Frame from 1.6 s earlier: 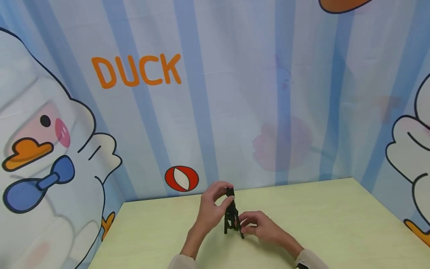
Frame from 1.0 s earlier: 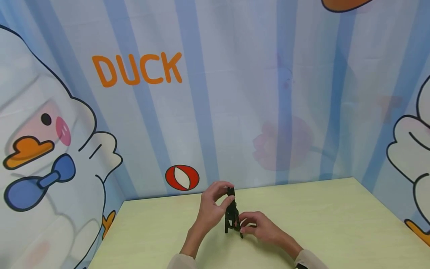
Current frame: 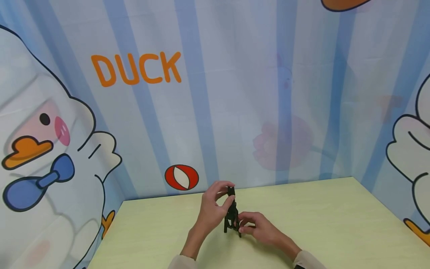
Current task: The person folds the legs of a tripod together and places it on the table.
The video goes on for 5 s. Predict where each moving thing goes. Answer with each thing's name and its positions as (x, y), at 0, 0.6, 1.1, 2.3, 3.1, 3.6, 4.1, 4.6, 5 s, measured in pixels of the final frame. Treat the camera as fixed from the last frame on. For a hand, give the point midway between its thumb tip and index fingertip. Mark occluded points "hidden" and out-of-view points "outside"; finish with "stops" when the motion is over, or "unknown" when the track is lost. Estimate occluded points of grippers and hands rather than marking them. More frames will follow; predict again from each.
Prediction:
right hand: (234, 219) (234, 220) (238, 210) (235, 216) (234, 220) (234, 221) (238, 210) (236, 214) (237, 217)

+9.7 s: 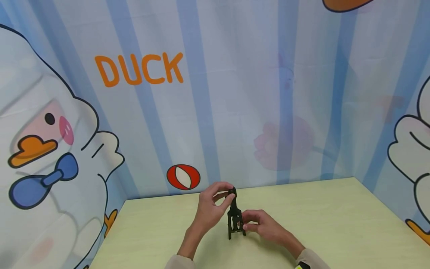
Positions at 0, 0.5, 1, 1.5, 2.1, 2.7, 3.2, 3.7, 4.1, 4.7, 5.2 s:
left hand: (232, 187) (232, 189) (233, 189) (228, 190) (218, 192) (211, 198) (210, 208) (212, 212) (213, 215) (214, 216) (214, 212)
right hand: (237, 217) (235, 220) (231, 219) (233, 216) (241, 210) (249, 203) (251, 202) (250, 206) (251, 209) stops

